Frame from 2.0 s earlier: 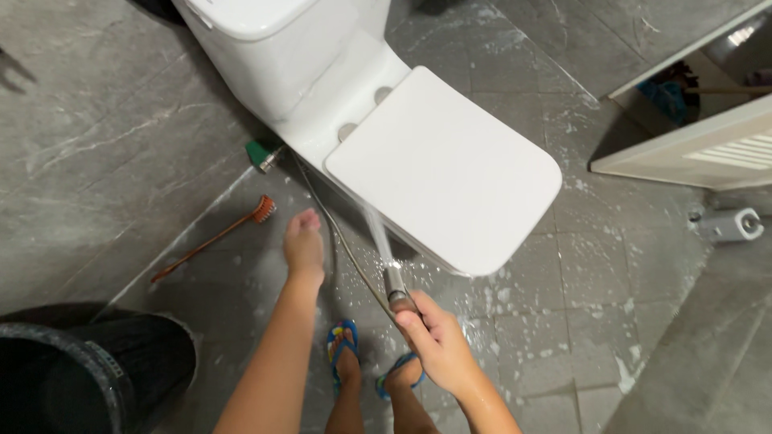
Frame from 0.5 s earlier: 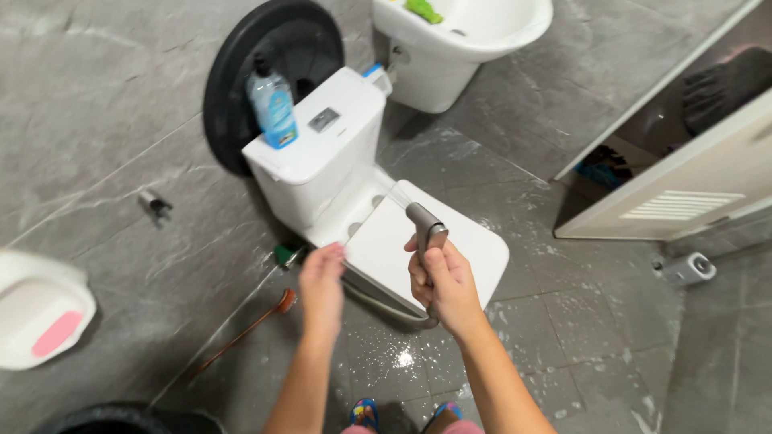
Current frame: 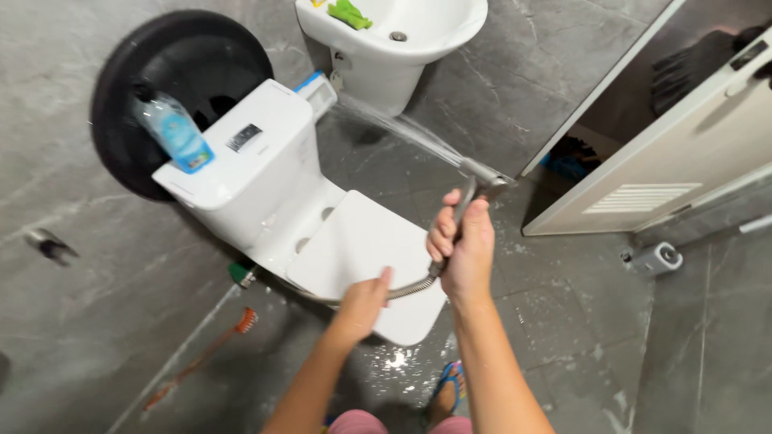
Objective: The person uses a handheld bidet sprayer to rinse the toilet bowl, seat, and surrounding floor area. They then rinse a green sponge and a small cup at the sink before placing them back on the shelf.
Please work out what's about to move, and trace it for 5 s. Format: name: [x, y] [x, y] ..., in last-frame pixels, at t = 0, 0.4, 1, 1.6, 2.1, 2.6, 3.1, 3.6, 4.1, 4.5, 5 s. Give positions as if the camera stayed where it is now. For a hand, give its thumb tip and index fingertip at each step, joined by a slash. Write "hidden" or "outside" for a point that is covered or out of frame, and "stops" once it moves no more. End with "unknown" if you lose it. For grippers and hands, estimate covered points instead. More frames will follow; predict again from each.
metal bidet sprayer with hose: [470, 193] [434, 181] [435, 162] [415, 131] [399, 121] [445, 137] [447, 130] [440, 142] [454, 153] [475, 147] [480, 147]
left hand: [386, 273]/[385, 301] [395, 225]/[404, 230] [437, 166]/[442, 189] [420, 130]/[426, 152] [405, 122]/[405, 138] [458, 151]/[445, 155] [449, 153]/[442, 152] [445, 167]/[435, 160] [454, 182]/[444, 177] [472, 170]/[462, 167] [476, 168]/[467, 162]
right hand: [485, 204]/[452, 203] [434, 190]/[421, 192] [458, 133]/[441, 140] [417, 123]/[411, 123] [427, 118]/[409, 125] [448, 126]/[437, 134] [456, 133]/[441, 124] [439, 143]/[433, 142] [454, 154]/[449, 151] [472, 148]/[468, 145] [477, 143]/[473, 143]

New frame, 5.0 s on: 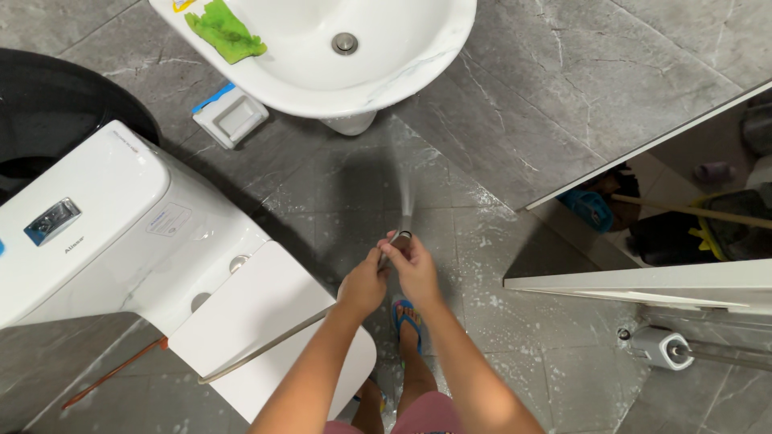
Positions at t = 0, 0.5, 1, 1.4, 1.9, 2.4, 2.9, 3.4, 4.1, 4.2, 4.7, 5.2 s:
metal bidet sprayer with hose: [398, 241] [404, 250] [390, 242] [392, 244] [402, 242] [407, 256] [427, 277] [402, 264] [399, 257] [396, 256] [375, 264] [384, 263]
left hand: [387, 270]/[382, 251] [390, 277]/[388, 251] [384, 269]/[377, 253] [387, 274]/[377, 260] [316, 307]/[310, 309] [372, 296]/[365, 280] [399, 306]/[399, 285] [382, 306]/[375, 289] [379, 294]/[371, 275] [377, 295]/[368, 277] [363, 308]/[352, 292] [366, 303]/[357, 283]
right hand: [386, 246]/[388, 236] [393, 254]/[396, 244] [382, 245]/[382, 234] [385, 245]/[385, 233] [390, 248]/[393, 233] [397, 259]/[406, 245] [420, 281]/[427, 268] [399, 266]/[397, 256] [398, 257]/[396, 245] [395, 256]/[392, 245] [378, 258]/[370, 251] [381, 262]/[381, 250]

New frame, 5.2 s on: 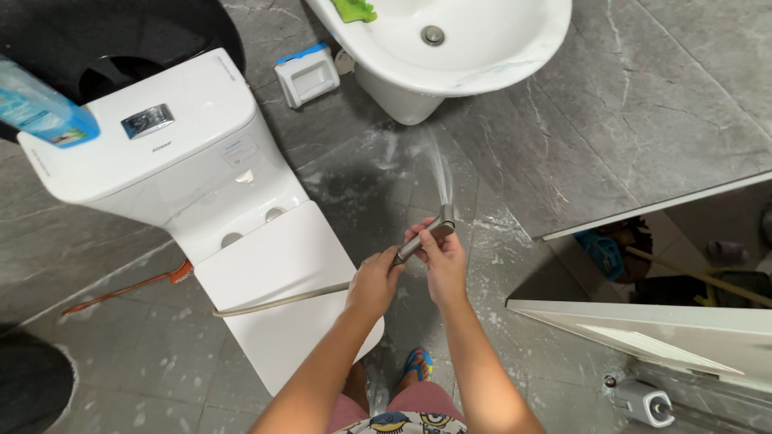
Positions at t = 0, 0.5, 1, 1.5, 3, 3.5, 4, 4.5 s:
metal bidet sprayer with hose: [427, 235] [437, 232] [438, 232] [438, 228] [360, 224] [308, 211] [321, 163] [299, 141]
left hand: [402, 268]/[397, 249] [413, 262]/[409, 244] [415, 261]/[409, 242] [414, 259]/[409, 240] [352, 261]/[345, 249] [284, 201]/[319, 234] [310, 162]/[327, 189] [288, 137]/[316, 166]
right hand: [426, 233]/[426, 223] [439, 229]/[439, 220] [439, 227]/[439, 218] [440, 224]/[439, 215] [352, 221]/[353, 207] [302, 237]/[292, 213] [338, 137]/[337, 153] [345, 83]/[344, 67]

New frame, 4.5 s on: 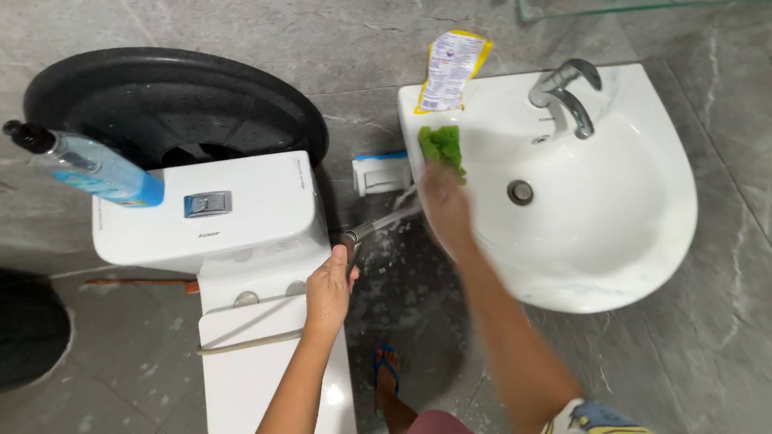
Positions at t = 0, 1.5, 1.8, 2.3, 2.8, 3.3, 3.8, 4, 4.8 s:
metal bidet sprayer with hose: [349, 247] [372, 259] [365, 249] [369, 256] [366, 256] [358, 255] [295, 296] [257, 299] [277, 237]
green sponge: [442, 149] [393, 247] [410, 195] [395, 181] [392, 181] [382, 192] stops
yellow and white sachet: [451, 72] [451, 72] [451, 72] [451, 72] [451, 72] [451, 72] [445, 84] [396, 81] [193, 162]
left hand: [339, 245]/[356, 274] [364, 255]/[376, 285] [350, 246]/[375, 269] [358, 252]/[380, 273] [356, 252]/[377, 274] [346, 251]/[370, 270] [273, 293]/[311, 308] [232, 300]/[274, 309] [250, 257]/[303, 264]
right hand: [419, 188]/[425, 167] [399, 223]/[396, 231] [410, 200]/[413, 189] [395, 202]/[391, 184] [408, 200]/[399, 188] [384, 214]/[383, 200] [468, 68]/[476, 74] [432, 70]/[434, 70] [384, 133]/[364, 125]

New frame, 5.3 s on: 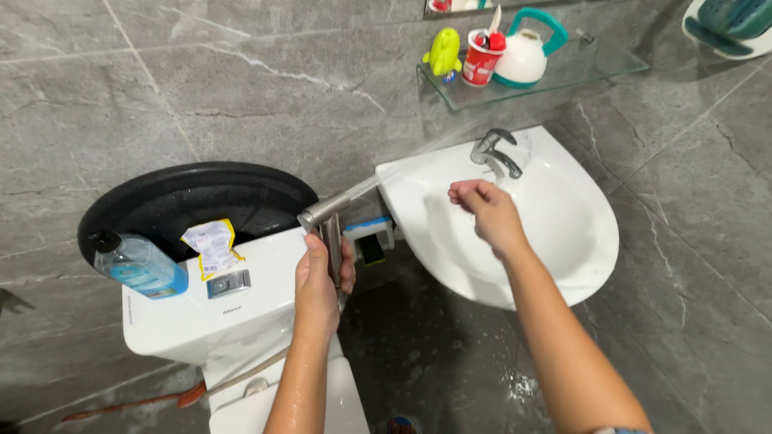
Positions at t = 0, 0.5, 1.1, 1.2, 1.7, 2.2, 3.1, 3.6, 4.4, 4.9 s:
metal bidet sprayer with hose: [328, 236] [347, 230] [375, 229] [370, 234] [371, 235] [420, 239] [427, 240] [430, 237] [426, 224] [421, 225]
white and teal toy kettle: [522, 55] [522, 55] [522, 55] [522, 55] [566, 90] [470, 228] [461, 231] [447, 238] [450, 234] [479, 218]
left hand: [307, 237]/[347, 255] [337, 232]/[356, 255] [361, 227]/[386, 245] [355, 229]/[382, 247] [358, 234]/[385, 256] [413, 231]/[424, 258] [421, 234]/[430, 261] [422, 230]/[432, 256] [420, 217]/[428, 245] [413, 216]/[427, 242]
right hand: [464, 189]/[455, 189] [427, 204]/[419, 199] [433, 188]/[432, 182] [474, 152]/[465, 151] [598, 76]/[604, 79] [476, 219]/[481, 224] [467, 239]/[469, 232] [464, 248]/[452, 249] [469, 229]/[469, 231] [476, 235]/[465, 233]

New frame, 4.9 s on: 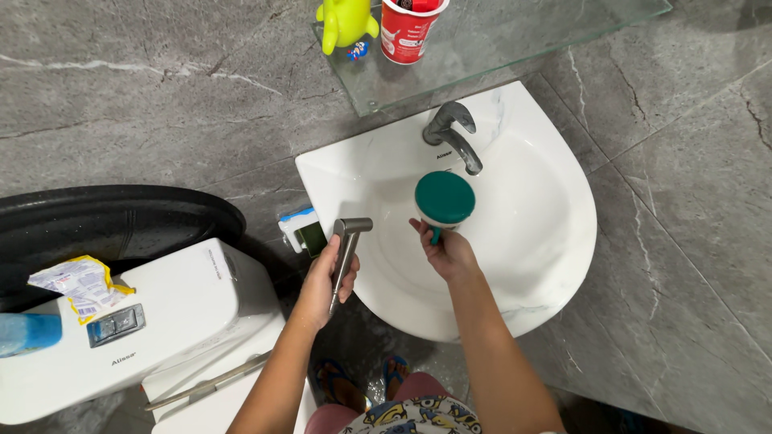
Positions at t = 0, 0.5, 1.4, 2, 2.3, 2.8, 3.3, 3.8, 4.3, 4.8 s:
metal bidet sprayer with hose: [346, 247] [342, 248] [322, 242] [359, 244] [373, 239] [377, 241] [379, 239] [378, 237] [377, 233] [381, 239]
white and teal toy kettle: [444, 204] [435, 196] [409, 145] stops
small red plastic cup: [409, 29] [409, 29] [409, 29] [408, 232] [405, 235] [411, 236] [408, 234] [414, 232] [414, 237] [407, 237]
left hand: [333, 237]/[354, 270] [326, 237]/[350, 269] [304, 233]/[333, 264] [346, 241]/[356, 273] [367, 238]/[370, 271] [373, 239]/[373, 273] [377, 238]/[377, 271] [376, 238]/[376, 269] [372, 234]/[375, 266] [379, 238]/[379, 270]
right hand: [438, 225]/[425, 220] [435, 214]/[424, 209] [427, 54]/outside [391, 246]/[390, 200] [392, 245]/[399, 218] [396, 245]/[406, 220] [422, 219]/[408, 222] [429, 222]/[411, 221] [428, 226]/[412, 224] [415, 225]/[423, 216]

